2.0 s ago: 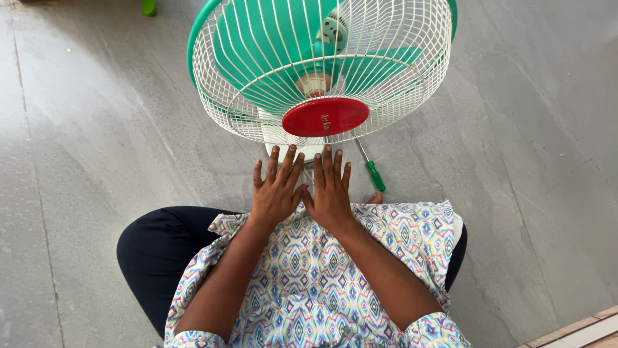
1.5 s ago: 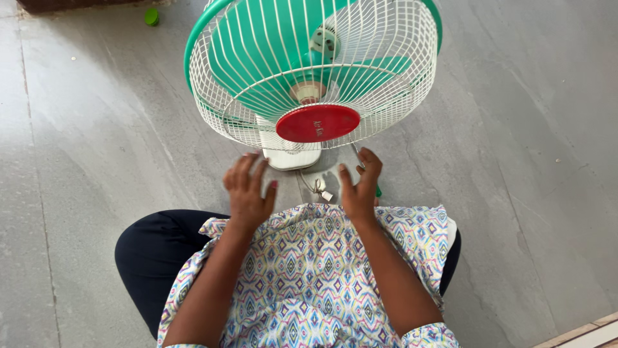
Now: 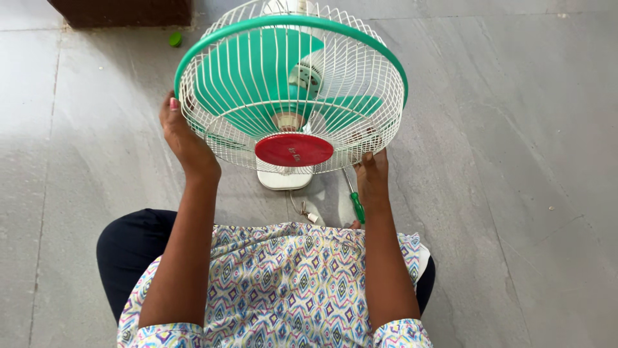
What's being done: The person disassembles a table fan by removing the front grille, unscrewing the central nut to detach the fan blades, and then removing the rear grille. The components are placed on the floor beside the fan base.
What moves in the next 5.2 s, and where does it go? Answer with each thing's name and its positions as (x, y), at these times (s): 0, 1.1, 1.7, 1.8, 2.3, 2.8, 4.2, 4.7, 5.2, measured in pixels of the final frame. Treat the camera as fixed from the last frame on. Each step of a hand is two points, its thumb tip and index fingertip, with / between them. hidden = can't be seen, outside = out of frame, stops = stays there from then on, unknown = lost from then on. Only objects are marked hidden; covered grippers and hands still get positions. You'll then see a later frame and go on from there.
front wire grille with red badge and green rim: (292, 108) (295, 116) (295, 118) (295, 118) (297, 117) (302, 136) (285, 170) stops
left hand: (170, 105)/(178, 89) (262, 23)/(260, 46) (260, 26)/(256, 52) (260, 26)/(257, 52) (254, 32)/(252, 52) (261, 88)/(262, 86) (260, 131)/(259, 120) (245, 119)/(254, 114) (236, 127)/(248, 120)
right hand: (369, 155)/(368, 132) (390, 61)/(382, 84) (391, 62)/(386, 85) (393, 64)/(387, 84) (363, 142)/(401, 103) (334, 153)/(388, 112) (320, 165)/(340, 139) (311, 174)/(336, 130) (309, 180)/(334, 137)

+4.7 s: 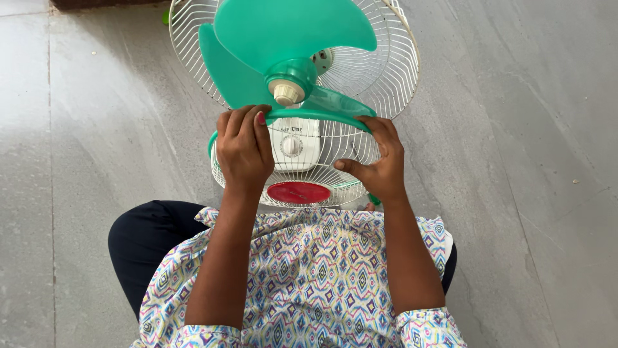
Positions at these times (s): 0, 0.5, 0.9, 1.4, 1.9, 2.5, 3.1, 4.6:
front wire grille with red badge and green rim: (299, 160) (297, 165) (299, 167) (303, 162) (303, 177) (439, 189) (497, 136) (426, 127)
left hand: (258, 114)/(267, 108) (249, 124)/(261, 116) (256, 134)/(266, 122) (266, 140)/(265, 148) (232, 171)/(237, 161) (165, 173)/(166, 168) (164, 172)/(165, 167) (255, 137)/(223, 98)
right hand: (331, 169)/(356, 119) (329, 176)/(354, 127) (333, 172)/(357, 128) (336, 167)/(354, 132) (363, 195)/(363, 176) (464, 238)/(474, 216) (457, 151)/(472, 144) (357, 123)/(398, 91)

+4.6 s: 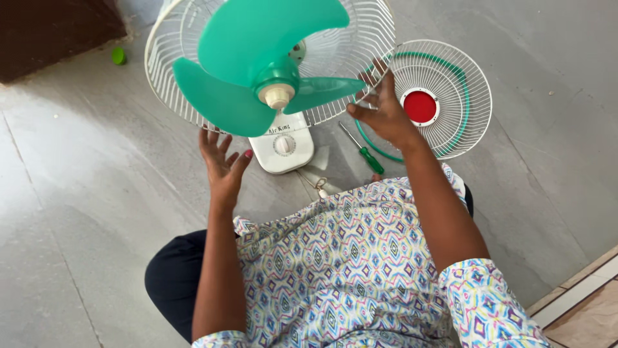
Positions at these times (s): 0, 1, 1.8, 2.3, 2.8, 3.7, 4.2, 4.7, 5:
white table fan body with rear grille: (278, 85) (263, 123) (271, 122) stops
green three-blade fan propeller: (276, 79) (291, 98) (310, 113) (315, 122) stops
cream plastic blade nut: (276, 97) (294, 101) (314, 117) (319, 128) (319, 123) (324, 119) (321, 121) (319, 125) (321, 129)
left hand: (251, 155)/(205, 127) (223, 132)/(214, 96) (251, 145)/(219, 127) (247, 158)/(232, 143) (260, 150)/(223, 131) (307, 146)/(306, 93) (303, 146)/(308, 95) (298, 143)/(308, 95) (300, 132)/(303, 100)
right hand: (348, 107)/(377, 62) (309, 172)/(317, 150) (316, 168)/(315, 169) (315, 175)/(313, 176) (326, 139)/(342, 123) (315, 127)/(333, 124) (312, 130)/(332, 127) (312, 134)/(330, 126) (312, 139)/(331, 135)

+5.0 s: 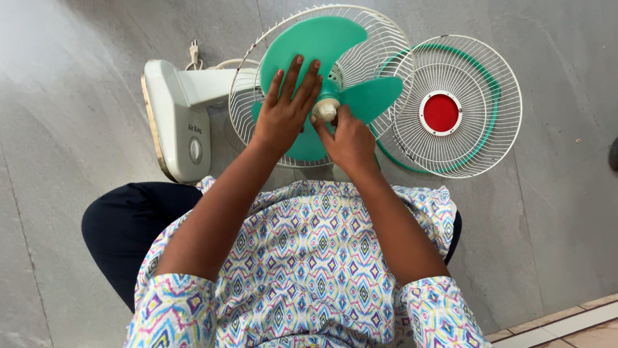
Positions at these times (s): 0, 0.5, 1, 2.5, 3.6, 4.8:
cream plastic blade nut: (326, 111) (327, 108) (328, 107) (332, 104) (334, 99) (339, 102)
left hand: (303, 108)/(317, 73) (296, 105)/(305, 80) (294, 109)/(303, 85) (297, 125)/(301, 95) (309, 96)/(326, 68) (330, 92)/(347, 72)
right hand: (313, 119)/(334, 122) (316, 114)/(337, 113) (318, 118)/(336, 112) (321, 104)/(343, 111) (321, 103)/(341, 107) (325, 110)/(345, 117)

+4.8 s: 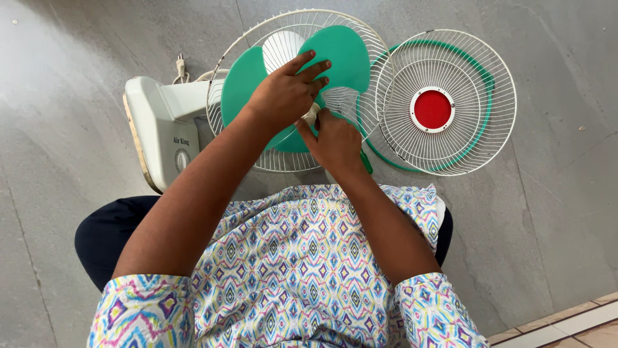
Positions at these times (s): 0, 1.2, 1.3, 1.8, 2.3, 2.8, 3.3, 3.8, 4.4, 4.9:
cream plastic blade nut: (310, 114) (301, 116) (300, 117) (301, 117) (298, 118) (299, 116) stops
left hand: (301, 105)/(316, 85) (300, 168)/(281, 144) (301, 169)/(281, 144) (305, 166)/(287, 141) (301, 163)/(286, 141) (299, 164)/(285, 141) (299, 163)/(286, 141) (248, 159)/(259, 135) (240, 140)/(250, 123) (241, 146)/(254, 125)
right hand: (298, 123)/(319, 128) (298, 129)/(310, 117) (298, 130)/(310, 117) (299, 134)/(306, 113) (297, 132)/(295, 121) (296, 126)/(303, 113) (294, 124)/(313, 109) (301, 127)/(306, 115) (293, 125)/(312, 113) (299, 125)/(302, 113)

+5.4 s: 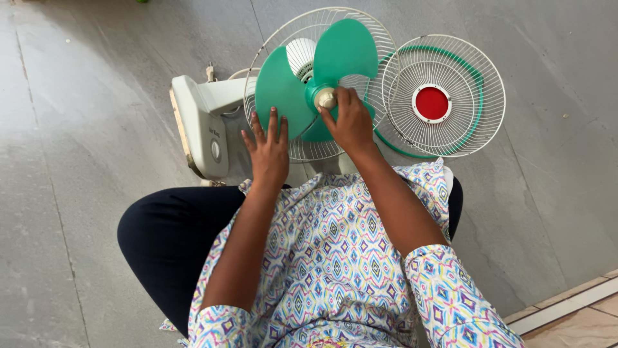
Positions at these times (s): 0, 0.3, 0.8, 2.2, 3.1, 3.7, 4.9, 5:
left hand: (279, 145)/(282, 117) (282, 144)/(282, 117) (283, 144)/(285, 121) (294, 146)/(289, 120) stops
right hand: (320, 109)/(336, 92) (320, 106)/(335, 102) (331, 101)/(343, 113) (323, 106)/(339, 108) (326, 112)/(338, 94) (326, 111)/(334, 92) (328, 106)/(341, 103) (329, 113)/(342, 96)

